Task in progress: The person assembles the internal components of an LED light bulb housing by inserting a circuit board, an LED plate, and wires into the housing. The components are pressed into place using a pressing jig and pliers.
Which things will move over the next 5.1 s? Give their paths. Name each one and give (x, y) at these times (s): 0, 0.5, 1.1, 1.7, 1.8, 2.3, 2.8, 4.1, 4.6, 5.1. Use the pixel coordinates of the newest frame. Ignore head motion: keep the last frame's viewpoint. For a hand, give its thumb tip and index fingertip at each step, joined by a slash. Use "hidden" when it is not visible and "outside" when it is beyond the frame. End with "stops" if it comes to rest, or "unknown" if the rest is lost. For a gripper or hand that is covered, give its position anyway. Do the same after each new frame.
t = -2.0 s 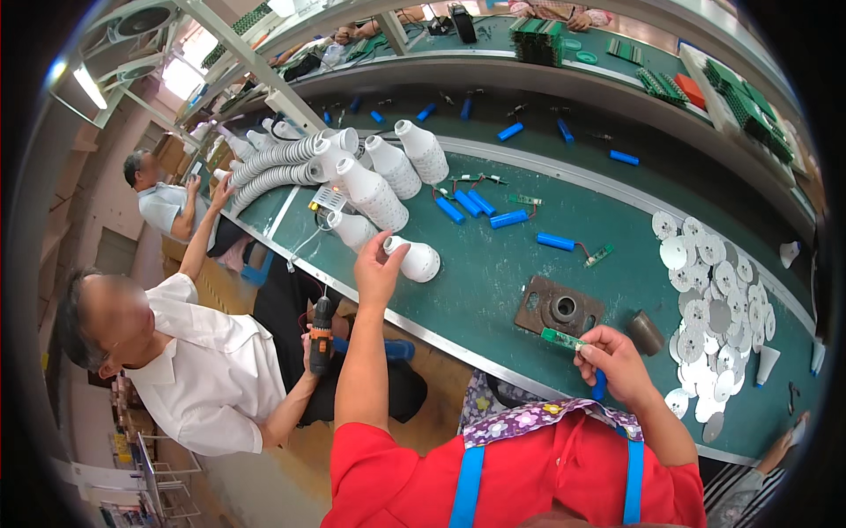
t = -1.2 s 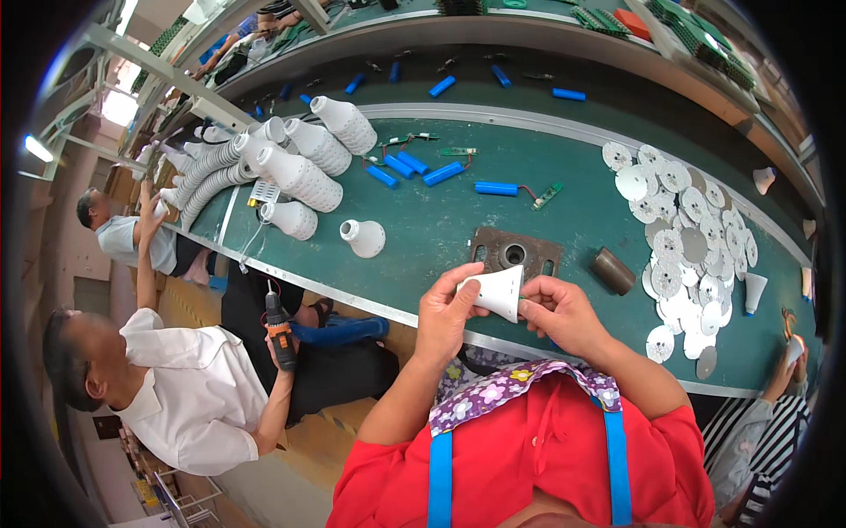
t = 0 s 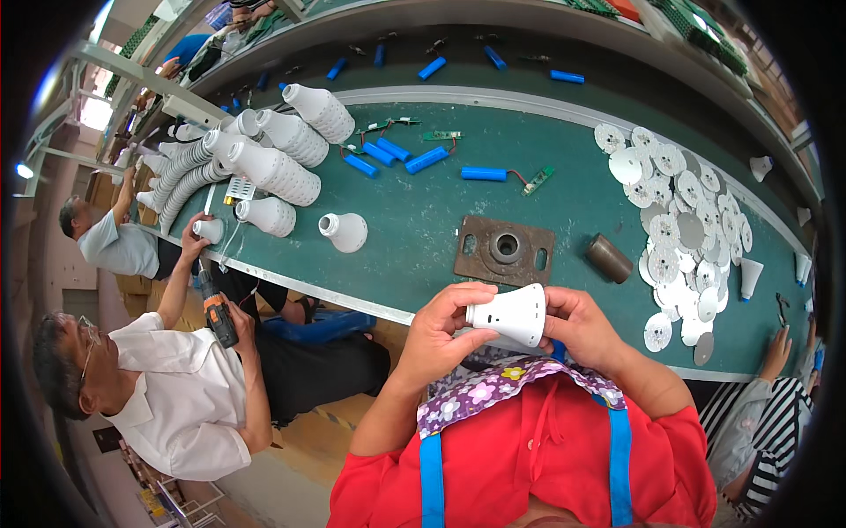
white bulb housing: (512, 314) (514, 320) (516, 323) (518, 310) (516, 309) (490, 312) (494, 298) (476, 325) (500, 235) (487, 235)
circuit board with blue battery: (558, 350) (561, 356) hidden hidden hidden (540, 336) (548, 292) (510, 339) (508, 253) (509, 253)
left hand: (493, 337)/(492, 299) (494, 342)/(494, 305) (497, 344)/(497, 309) (488, 332)/(481, 308) (484, 331)/(485, 310) (454, 319)/(470, 302) (455, 313)/(465, 290) (458, 331)/(446, 317) (480, 250)/(481, 236) (487, 247)/(494, 229)
right hand: (529, 318)/(515, 314) (533, 330)/(517, 320) (540, 337)/(523, 322) (531, 331)/(517, 313) (528, 333)/(517, 310) (532, 356)/(533, 328) (549, 345)/(547, 329) (525, 353)/(513, 323) (533, 258)/(527, 247) (519, 269)/(514, 267)

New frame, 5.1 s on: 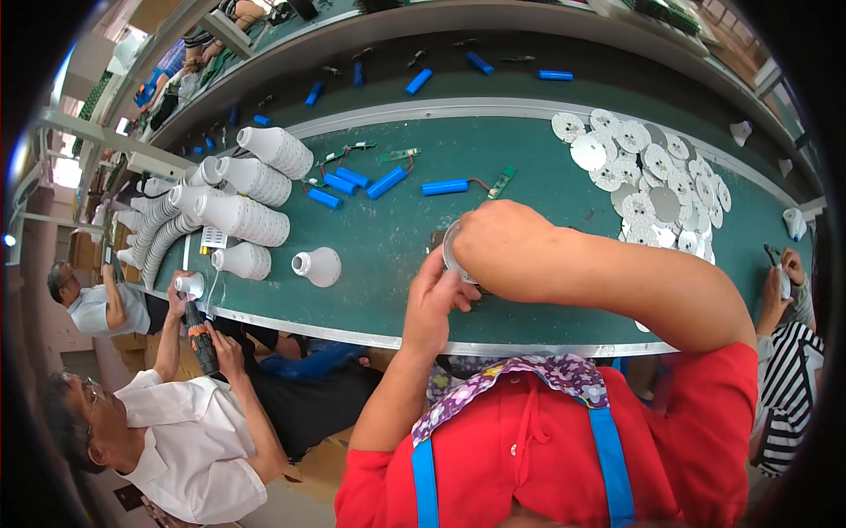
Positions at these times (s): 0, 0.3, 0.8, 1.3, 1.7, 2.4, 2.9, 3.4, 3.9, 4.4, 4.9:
white bulb housing: (455, 251) (461, 257) (478, 265) (475, 268) (477, 266) (484, 260) (486, 262) (486, 263) (483, 251) stops
brown metal cylinder: (585, 248) (585, 248) (585, 248) (585, 248) (585, 248) (585, 248) (585, 248) (585, 248) (578, 243) (497, 248) (490, 244)
left hand: (457, 262)/(462, 242) (470, 250)/(470, 240) (471, 262)/(468, 247) (469, 264)/(465, 249) (470, 264)/(468, 247) (481, 266)/(472, 244) (477, 266)/(475, 248) (478, 267)/(474, 248) (505, 279)/(465, 230) (491, 269)/(467, 235) (492, 269)/(472, 236)
right hand: (492, 279)/(486, 279) (496, 260)/(476, 245) (493, 217)/(489, 219) (481, 246)/(480, 235) (482, 247)/(482, 234) (495, 246)/(477, 199) (479, 254)/(488, 248) (481, 257)/(488, 252) (579, 264)/(577, 222) (508, 271)/(473, 227) (508, 268)/(465, 234)

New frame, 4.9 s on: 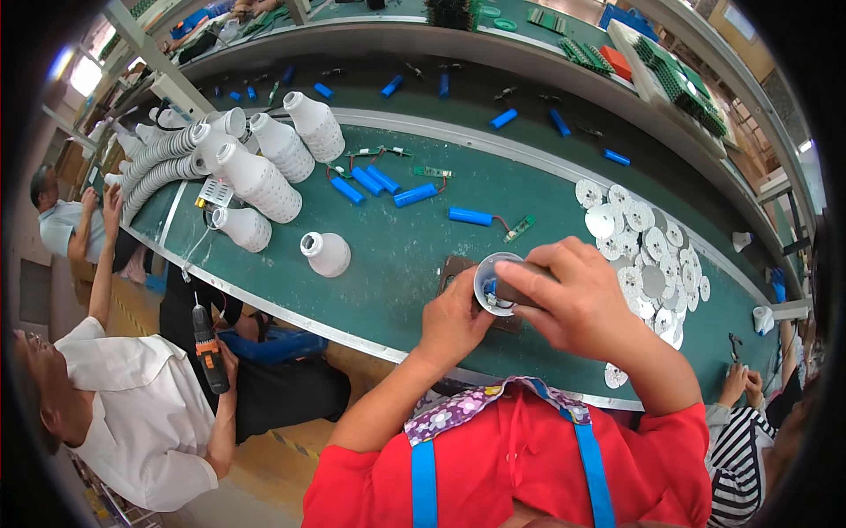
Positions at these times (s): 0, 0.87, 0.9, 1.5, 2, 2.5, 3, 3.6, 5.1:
white bulb housing: (498, 284) (498, 285) (496, 285) (466, 263) (589, 279) (702, 310) stops
circuit board with blue battery: (493, 288) (494, 290) (491, 290) (471, 267) (586, 279) hidden hidden hidden hidden
brown metal cylinder: (522, 284) (569, 264) (574, 265) (568, 295) (574, 297) stops
white bulb housing: (325, 252) (325, 252) (325, 252) (325, 252) (325, 252) (325, 252) (325, 252) (325, 252) (457, 307)
circuit board with blue battery: (616, 157) (616, 157) (616, 157) (616, 157) (616, 157) (616, 157) (663, 156) (628, 195) (521, 333)
left hand: (497, 304)/(487, 269) (493, 306)/(483, 273) (490, 306)/(481, 274) (491, 290)/(481, 263) (591, 308)/(585, 288) (579, 204)/(565, 184) (575, 253)/(575, 225) (553, 220)/(568, 230) (432, 303)/(417, 265)
right hand: (528, 308)/(507, 270) (553, 286)/(554, 240) (562, 283)/(568, 235) (561, 310)/(573, 274) (579, 317)/(612, 271) (695, 320)/(709, 320) (620, 175)/(636, 148) (607, 222)/(605, 198) (519, 329)/(509, 329)

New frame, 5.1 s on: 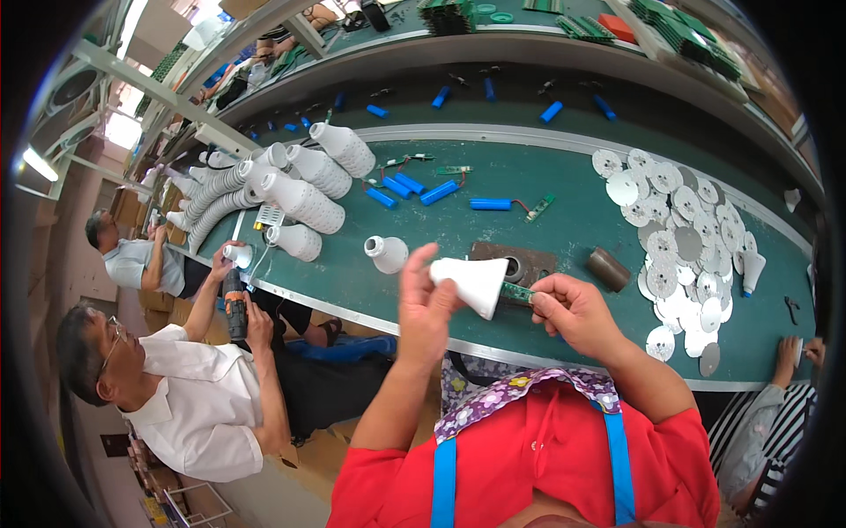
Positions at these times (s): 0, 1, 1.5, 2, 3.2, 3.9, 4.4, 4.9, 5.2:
white bulb housing: (473, 282) (537, 321) (540, 326) (545, 326) (521, 299) (516, 298) (501, 312) (517, 329) (522, 271)
circuit board with blue battery: (526, 298) (574, 360) (573, 365) (574, 363) (568, 301) (550, 305) (529, 319) (526, 287) (524, 270)
left hand: (450, 281)/(436, 250) (531, 339)/(518, 302) (532, 345)/(520, 305) (534, 347)/(524, 304) (491, 315)/(499, 298) (487, 312)/(495, 297) (480, 321)/(478, 302) (496, 334)/(487, 317) (492, 278)/(493, 265)
right hand: (536, 300)/(530, 302) (557, 324)/(543, 324) (556, 323)/(540, 327) (562, 327)/(543, 330) (576, 326)/(575, 313) (555, 338)/(555, 312) (537, 341)/(540, 316) (549, 351)/(543, 327) (545, 289)/(541, 273)

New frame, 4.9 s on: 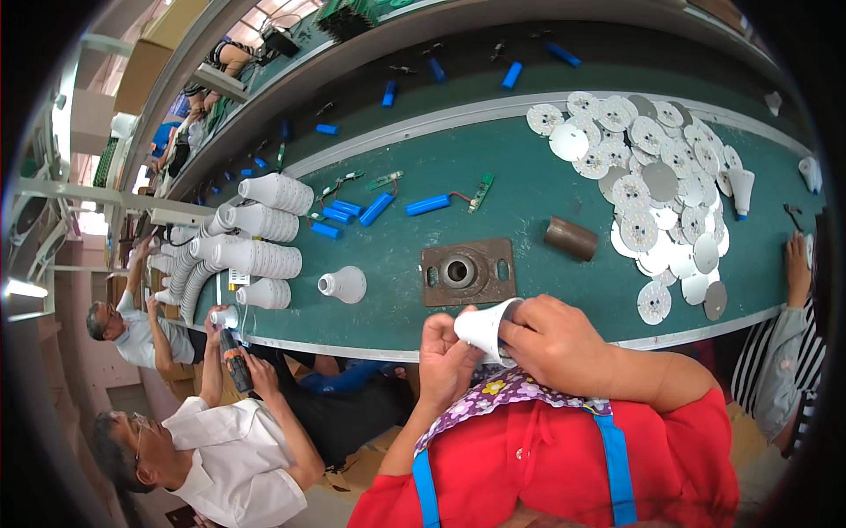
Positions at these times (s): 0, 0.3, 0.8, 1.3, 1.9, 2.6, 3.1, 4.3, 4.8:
white bulb housing: (486, 330) (474, 271) (439, 271) (446, 278) (455, 277) (454, 278) (455, 275) (463, 272) (462, 262)
circuit board with blue battery: (475, 292) (471, 272) hidden hidden (458, 279) (459, 281) (463, 281) (464, 283) (463, 269)
left hand: (467, 339)/(453, 325) (450, 283)/(449, 269) (441, 281)/(445, 269) (455, 267)/(453, 260) (446, 274)/(454, 260) (450, 278)/(454, 259) (452, 274)/(456, 253) (457, 277)/(462, 255) (486, 299)/(440, 249)
right hand: (519, 351)/(504, 330) (498, 287)/(489, 272) (466, 286)/(460, 276) (463, 279)/(445, 255) (484, 229)/(481, 211) (454, 260)/(456, 242) (481, 279)/(457, 269) (453, 273)/(435, 260) (566, 250)/(555, 203)

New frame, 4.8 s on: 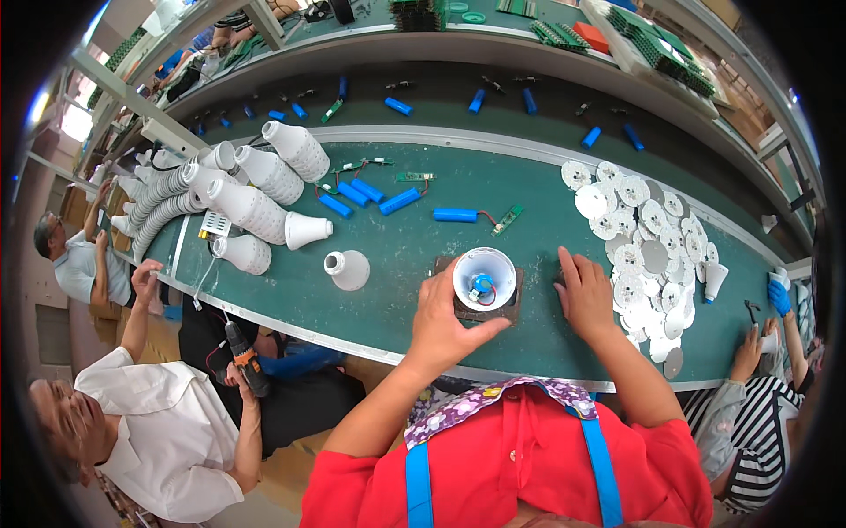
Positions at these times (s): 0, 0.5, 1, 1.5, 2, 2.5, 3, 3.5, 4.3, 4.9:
brown metal cylinder: (564, 279) (509, 287) (487, 283) (493, 268) (554, 288) (563, 289) (573, 290) stops
white bulb housing: (484, 279) (485, 276) (485, 278) (488, 276) (451, 231) (593, 273) (637, 284) (694, 285) (718, 283) (718, 283)
circuit board with blue battery: (633, 137) (633, 137) (633, 137) (633, 137) (633, 137) (633, 137) (633, 137) (633, 137) (663, 125) (600, 254)
left hand: (495, 318)/(468, 260) (482, 302)/(472, 264) (485, 301)/(474, 264) (486, 304)/(473, 261) (462, 251)/(433, 203) (580, 269)/(577, 259) (622, 268)/(619, 290) (620, 287)/(611, 290) (574, 284)/(572, 270) (554, 247)/(558, 231)
right hand: (560, 292)/(566, 249) (509, 299)/(503, 254) (503, 300)/(479, 261) (498, 284)/(482, 239) (549, 304)/(553, 269) (587, 308)/(607, 260) (634, 310)/(649, 282) (695, 307)/(698, 298) (634, 139)/(644, 128) (595, 243)/(577, 211)

